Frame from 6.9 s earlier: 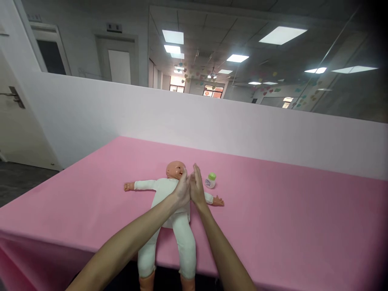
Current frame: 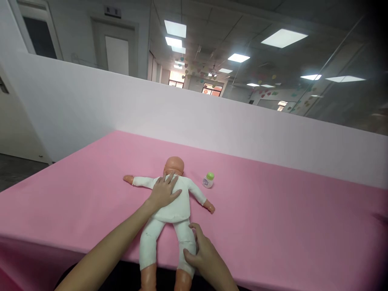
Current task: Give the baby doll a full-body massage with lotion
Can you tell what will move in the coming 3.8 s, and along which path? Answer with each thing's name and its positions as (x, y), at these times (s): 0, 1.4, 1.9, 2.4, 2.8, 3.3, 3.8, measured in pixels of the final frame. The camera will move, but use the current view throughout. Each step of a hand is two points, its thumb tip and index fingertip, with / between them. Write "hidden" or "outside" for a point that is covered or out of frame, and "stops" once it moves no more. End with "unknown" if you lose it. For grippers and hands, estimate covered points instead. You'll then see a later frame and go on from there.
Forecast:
left hand: (179, 190)/(178, 176) (201, 168)/(213, 172) (191, 175)/(192, 165) unknown
right hand: (186, 250)/(185, 226) (204, 178)/(205, 168) (166, 187)/(177, 167) unknown

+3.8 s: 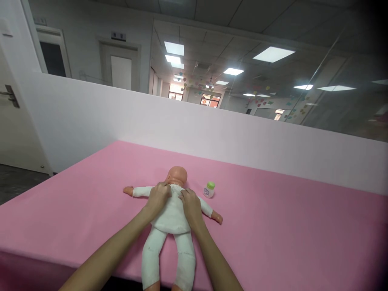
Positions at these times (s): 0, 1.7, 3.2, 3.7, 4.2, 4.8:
left hand: (167, 192)/(169, 196) (167, 204)/(168, 212) (170, 215)/(165, 222) (169, 223)/(168, 231) (172, 191)/(175, 195) (170, 193)/(171, 197)
right hand: (182, 195)/(179, 197) (180, 206)/(177, 212) (177, 216)/(174, 220) (181, 225)/(176, 232) (182, 193)/(177, 191) (178, 196)/(174, 195)

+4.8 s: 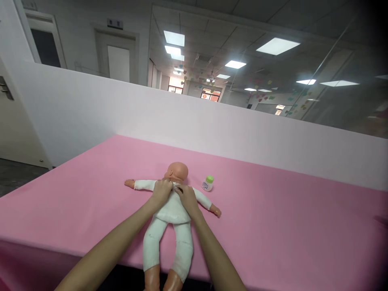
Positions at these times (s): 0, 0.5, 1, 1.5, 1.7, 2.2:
left hand: (169, 186)/(170, 190) (169, 193)/(169, 199) (174, 183)/(171, 184) (175, 183)/(170, 170) (174, 185)/(169, 169) (175, 190)/(174, 191)

